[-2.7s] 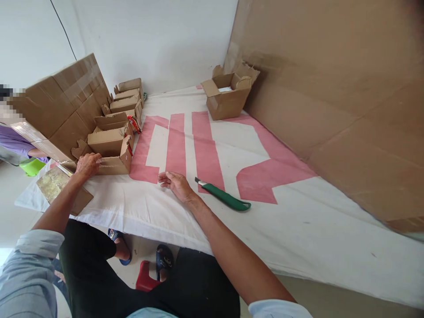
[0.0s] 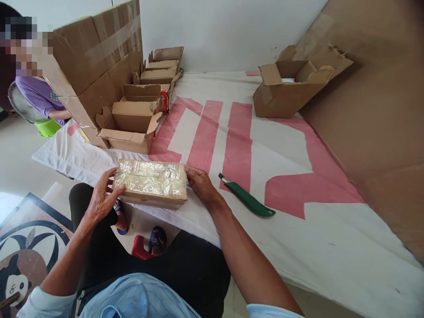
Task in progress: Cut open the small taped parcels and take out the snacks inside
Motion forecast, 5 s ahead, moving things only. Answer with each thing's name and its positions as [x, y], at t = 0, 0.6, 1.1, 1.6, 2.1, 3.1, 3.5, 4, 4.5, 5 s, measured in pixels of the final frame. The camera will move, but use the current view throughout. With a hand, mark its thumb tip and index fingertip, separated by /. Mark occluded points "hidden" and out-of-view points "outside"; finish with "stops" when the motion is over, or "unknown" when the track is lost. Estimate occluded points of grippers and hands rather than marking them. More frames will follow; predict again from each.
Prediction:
small parcel with yellowish tape: [150, 184] [155, 186] [155, 185] [153, 187] [146, 191] [141, 198] [142, 197] [143, 197] [141, 198] [143, 195]
left hand: [123, 183]/[119, 170] [120, 184]/[122, 175] [121, 184]/[121, 176] [123, 181]/[120, 177] [120, 178]/[120, 181] [119, 188]/[117, 181] [123, 194]/[119, 185] [120, 192]/[121, 185] [121, 187]/[125, 185] [127, 190]/[129, 185]
right hand: [183, 169]/[181, 177] [184, 169]/[185, 179] [184, 169]/[184, 178] [187, 162]/[184, 169] [170, 167]/[170, 165] [126, 176]/[114, 180] [124, 177]/[120, 185] [127, 176]/[124, 185] [128, 176]/[124, 181] [144, 167]/[138, 166]

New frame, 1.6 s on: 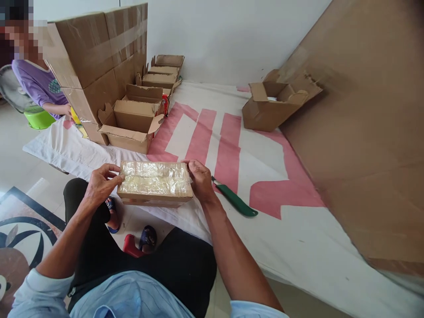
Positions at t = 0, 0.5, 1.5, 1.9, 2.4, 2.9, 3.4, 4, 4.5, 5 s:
small parcel with yellowish tape: [156, 183] [151, 186] [147, 191] [147, 191] [147, 191] [147, 192] [148, 190] [148, 174] stops
left hand: [125, 176]/[121, 173] [122, 174]/[122, 177] [121, 183]/[118, 176] [124, 189]/[120, 180] [121, 187]/[122, 181] [122, 182]/[126, 180] [128, 186]/[130, 181] [126, 171]/[127, 167] [125, 173]/[123, 168] [125, 171]/[123, 167]
right hand: [187, 162]/[183, 169] [172, 166]/[171, 164] [128, 172]/[115, 175] [125, 173]/[120, 181] [128, 173]/[124, 180] [130, 172]/[126, 177] [147, 163]/[141, 162] [191, 164]/[178, 158] [178, 167]/[178, 163] [188, 170]/[185, 169]

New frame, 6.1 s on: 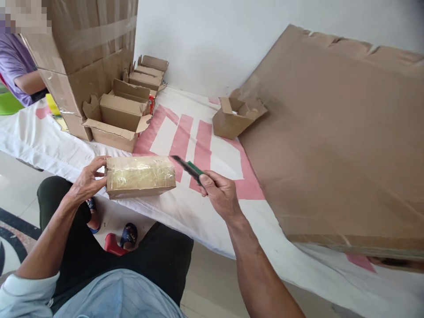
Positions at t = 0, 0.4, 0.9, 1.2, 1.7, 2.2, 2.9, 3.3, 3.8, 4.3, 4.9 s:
green utility knife: [193, 170] [142, 168] [134, 166] [131, 165] [128, 165] [129, 165] [135, 164] [130, 166] [181, 165] [196, 163] [199, 189]
left hand: [117, 178]/[116, 171] [113, 181]/[117, 171] [113, 181]/[117, 171] [112, 181]/[117, 171] [112, 181]/[116, 172] [112, 181]/[116, 171] [113, 182]/[119, 170] [114, 183]/[119, 170] [113, 182]/[122, 170] [118, 179]/[121, 159] [117, 179]/[118, 152]
right hand: [199, 174]/[196, 184] [144, 169]/[143, 174] [137, 167]/[136, 171] [135, 166]/[136, 171] [130, 165]/[141, 170] [133, 166]/[141, 170] [141, 164]/[148, 170] [134, 165]/[144, 170] [178, 165]/[188, 172] [194, 163]/[194, 168] [196, 190]/[197, 190]

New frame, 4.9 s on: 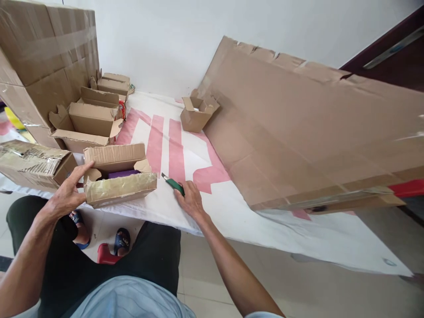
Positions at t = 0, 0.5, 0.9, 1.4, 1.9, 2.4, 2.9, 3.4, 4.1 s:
small parcel with yellowish tape: [120, 178] [120, 181] [121, 184] [121, 184] [128, 184] [126, 185] [126, 186] stops
green utility knife: [175, 185] [192, 192] [192, 192] [192, 192] [192, 192] [192, 192] [192, 192] hidden hidden
purple soft packet: [123, 174] [123, 174] [123, 174] [123, 174] [123, 174] [123, 174] [123, 174] [123, 174] [120, 189]
left hand: [97, 189]/[95, 162] [102, 193]/[95, 162] [103, 193]/[95, 163] [106, 190]/[96, 166] [108, 181]/[107, 174] [105, 182]/[95, 195] [102, 189]/[99, 171] [101, 195]/[99, 171] [105, 197]/[101, 173]
right hand: [174, 186]/[175, 186] [142, 202]/[139, 195] [141, 194]/[142, 192] [144, 178]/[139, 168] [158, 168]/[152, 163] [154, 175]/[148, 173] [156, 180]/[151, 176] [142, 178]/[141, 185] [133, 185]/[137, 184]

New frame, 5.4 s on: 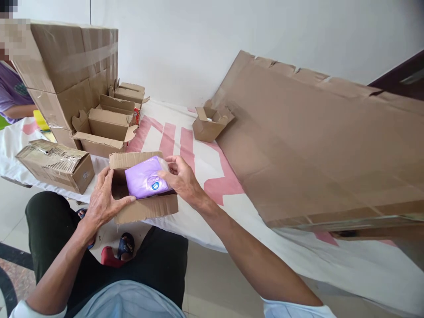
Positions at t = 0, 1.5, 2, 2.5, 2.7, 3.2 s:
small parcel with yellowish tape: [142, 191] [157, 193] stops
purple soft packet: [147, 178] [169, 172] [164, 165] [157, 163] [155, 156] [153, 150]
left hand: [135, 197]/[117, 167] [144, 183]/[138, 155] unknown
right hand: [154, 172]/[163, 162] [172, 163]/[173, 152] [173, 158]/[165, 142] [161, 159]/[158, 149] [160, 158]/[157, 153] [155, 150]/[151, 147]

